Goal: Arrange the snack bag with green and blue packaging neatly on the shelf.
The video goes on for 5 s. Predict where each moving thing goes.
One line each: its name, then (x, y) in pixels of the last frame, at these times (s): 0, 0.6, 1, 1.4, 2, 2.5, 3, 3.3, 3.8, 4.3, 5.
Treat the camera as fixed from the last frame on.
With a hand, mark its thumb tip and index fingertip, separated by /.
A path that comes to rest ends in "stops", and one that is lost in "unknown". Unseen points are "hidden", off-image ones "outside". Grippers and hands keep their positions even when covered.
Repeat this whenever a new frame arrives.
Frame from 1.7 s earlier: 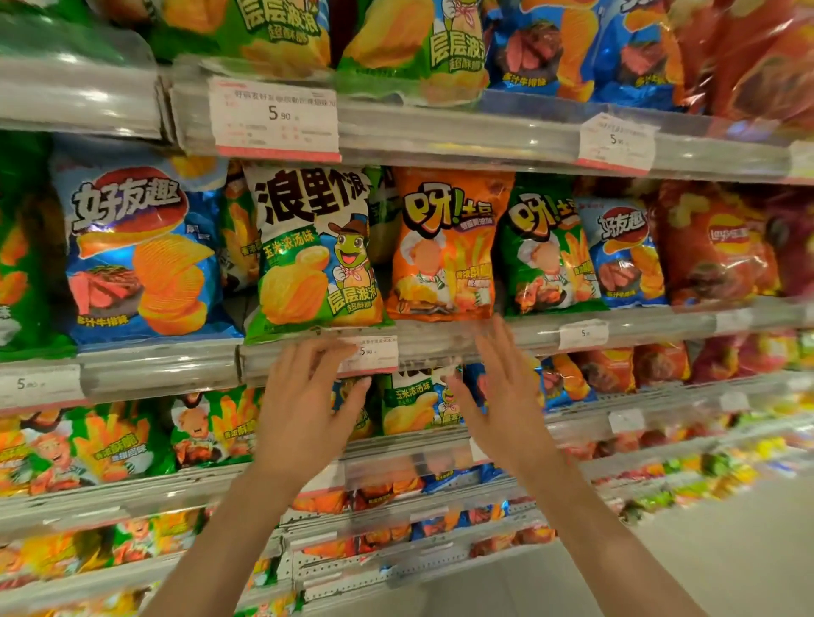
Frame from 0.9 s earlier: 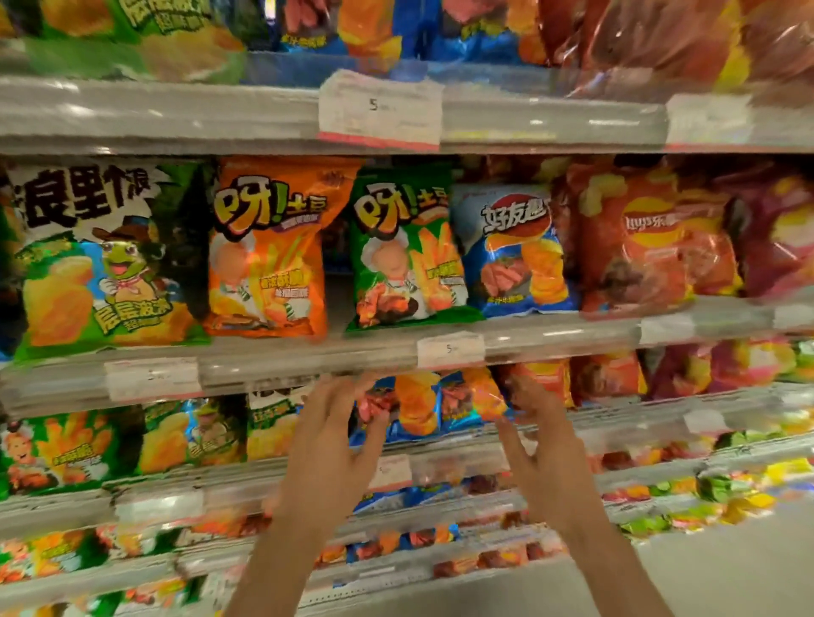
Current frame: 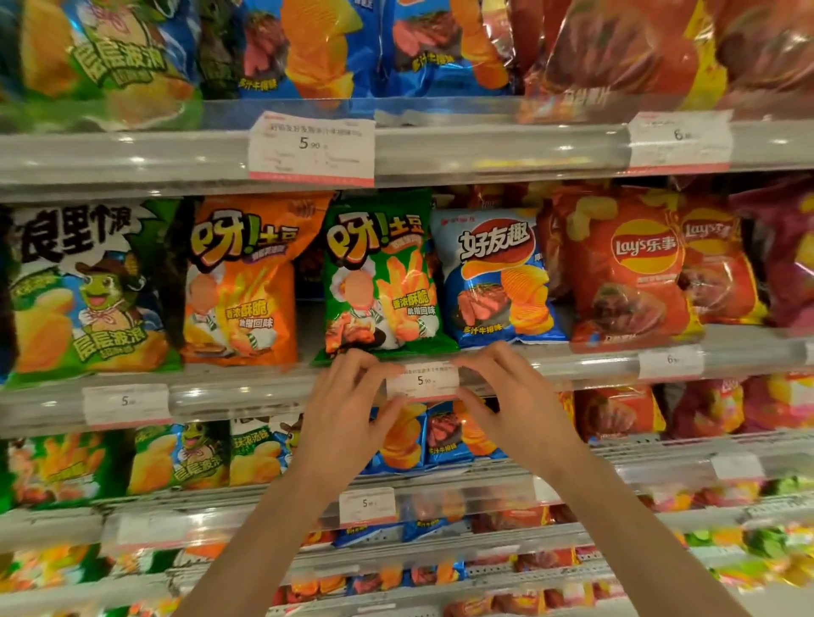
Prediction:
left hand: (400, 399)/(393, 371) (404, 395)/(395, 368) (405, 397)/(396, 368) (405, 398)/(397, 368) (407, 398)/(400, 368) (409, 396)/(400, 367) (407, 395)/(398, 369) (407, 397)/(398, 367) (411, 392)/(402, 363) (383, 365)/(380, 336) (363, 292)/(346, 245)
right hand: (461, 391)/(457, 361) (420, 311)/(435, 258) (399, 299)/(423, 225) (397, 296)/(420, 224) (496, 307)/(533, 258) (499, 303)/(551, 236) (493, 305)/(533, 241) (493, 309)/(528, 246) (503, 312)/(557, 260) (518, 371)/(553, 321) (411, 289)/(433, 272)

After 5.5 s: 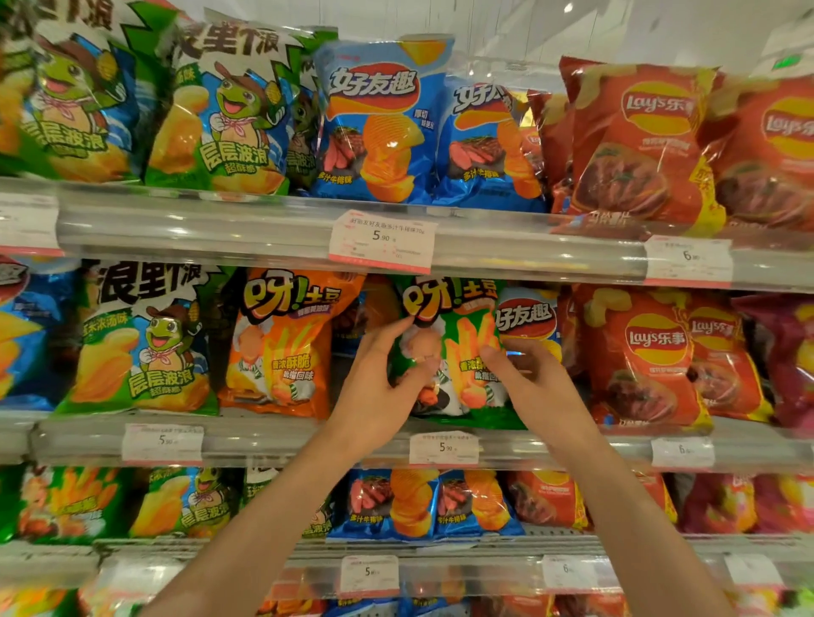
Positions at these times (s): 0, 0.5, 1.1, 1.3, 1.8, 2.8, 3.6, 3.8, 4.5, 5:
green Ya! potato sticks bag: (452, 346) (473, 402) (123, 486) outside outside outside outside outside (5, 326) outside
blue Haoyouqu chips bag with yellow corner: (33, 333) (33, 333) (33, 333) (33, 333) (33, 333) (68, 330) (0, 334) outside (8, 386) (33, 394)
left hand: (434, 361)/(419, 313) (435, 408)/(411, 368) (10, 518)/(17, 444) outside outside outside outside outside outside outside
right hand: (482, 346)/(491, 342) (498, 409)/(497, 390) (102, 521)/(182, 459) outside/(28, 450) outside outside/(71, 328) outside outside outside/(19, 438) outside/(30, 416)

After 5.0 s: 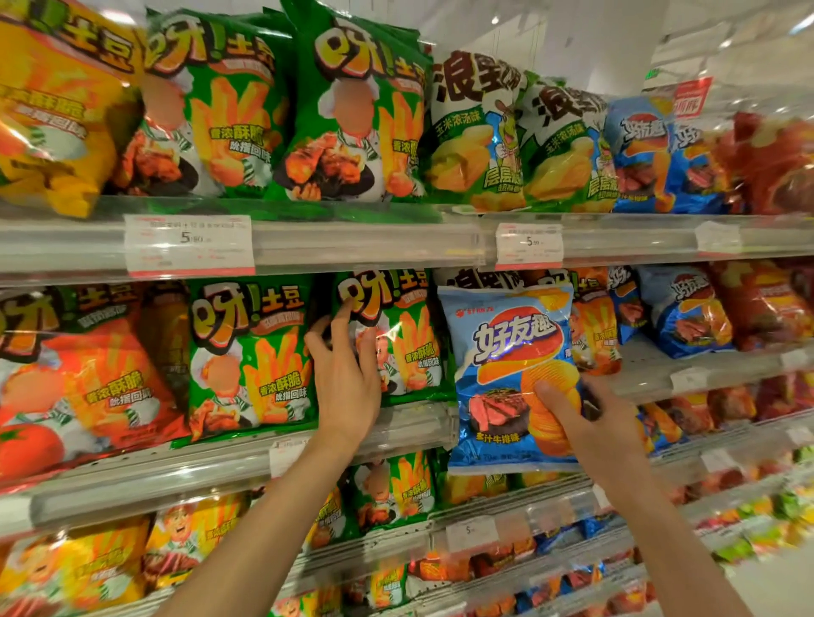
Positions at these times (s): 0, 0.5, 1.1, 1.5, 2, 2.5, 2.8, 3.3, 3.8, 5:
blue Haoyouqu chips bag with yellow corner: (513, 377) (513, 384) (481, 425) (611, 380) (703, 323) (647, 309) (640, 310) stops
left hand: (370, 329)/(350, 300) (377, 350)/(362, 317) (465, 451)/(440, 391) (607, 405)/(584, 358) (690, 338)/(669, 295) (609, 342)/(586, 306) (607, 343)/(581, 308) (605, 343)/(580, 307) (606, 344)/(581, 307) (593, 337)/(576, 304)
right hand: (542, 388)/(543, 387) (545, 394)/(559, 421) (517, 438)/(509, 443) (642, 393)/(622, 383) (719, 322)/(709, 328) (656, 313)/(676, 282) (632, 330)/(636, 292) (663, 312)/(673, 293) (644, 328)/(649, 295) (612, 311)/(600, 304)

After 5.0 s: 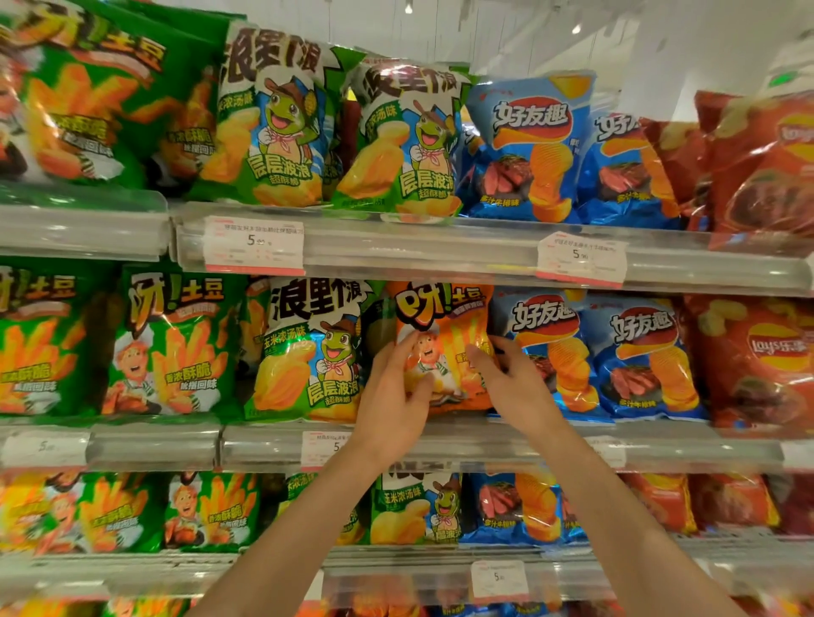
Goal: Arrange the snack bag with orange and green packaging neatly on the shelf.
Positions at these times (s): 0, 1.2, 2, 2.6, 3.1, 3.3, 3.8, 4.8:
orange Ya! potato sticks bag: (443, 346) (258, 475) outside outside outside outside outside outside
left hand: (430, 373)/(419, 329) (201, 509)/(205, 432) outside outside outside outside outside outside
right hand: (472, 344)/(480, 335) (298, 531)/(331, 487) outside outside outside outside outside outside

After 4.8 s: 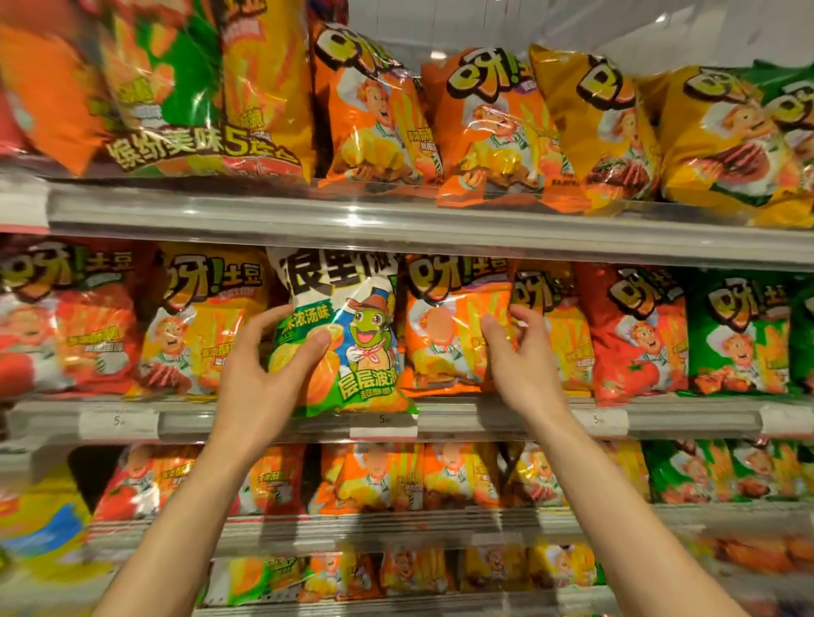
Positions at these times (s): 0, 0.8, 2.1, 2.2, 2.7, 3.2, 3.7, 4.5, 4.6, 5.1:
green and white frog chips bag: (341, 333) (354, 345) (702, 414) (775, 421) outside outside outside outside outside outside
left hand: (326, 335)/(297, 307) (337, 354)/(309, 321) (744, 439)/(701, 402) outside/(784, 406) outside outside outside outside outside outside
right hand: (489, 314)/(507, 305) (472, 327)/(495, 292) (798, 444)/(763, 420) outside outside outside outside outside outside outside

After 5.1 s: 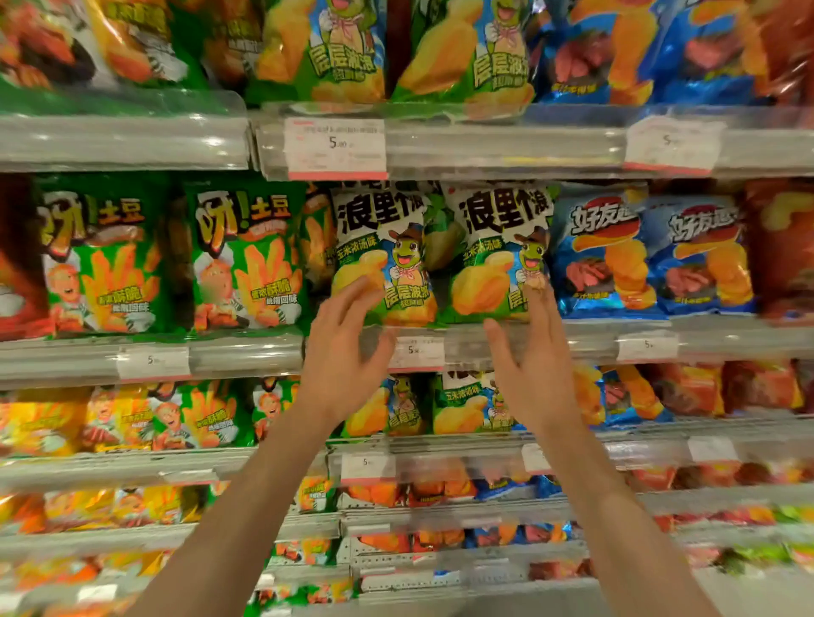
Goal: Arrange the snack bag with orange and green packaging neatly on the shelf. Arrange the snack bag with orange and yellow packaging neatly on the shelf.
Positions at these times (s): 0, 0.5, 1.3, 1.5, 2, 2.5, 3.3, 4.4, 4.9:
red Ya! tomato potato sticks bag: (13, 274) (13, 274) (13, 274) (13, 274) (11, 263) outside outside outside outside
left hand: (393, 330)/(382, 292) (248, 465)/(243, 423) outside outside outside outside outside outside outside
right hand: (492, 321)/(531, 283) (381, 477)/(403, 438) outside/(45, 425) outside/(32, 352) outside/(11, 249) outside outside outside outside

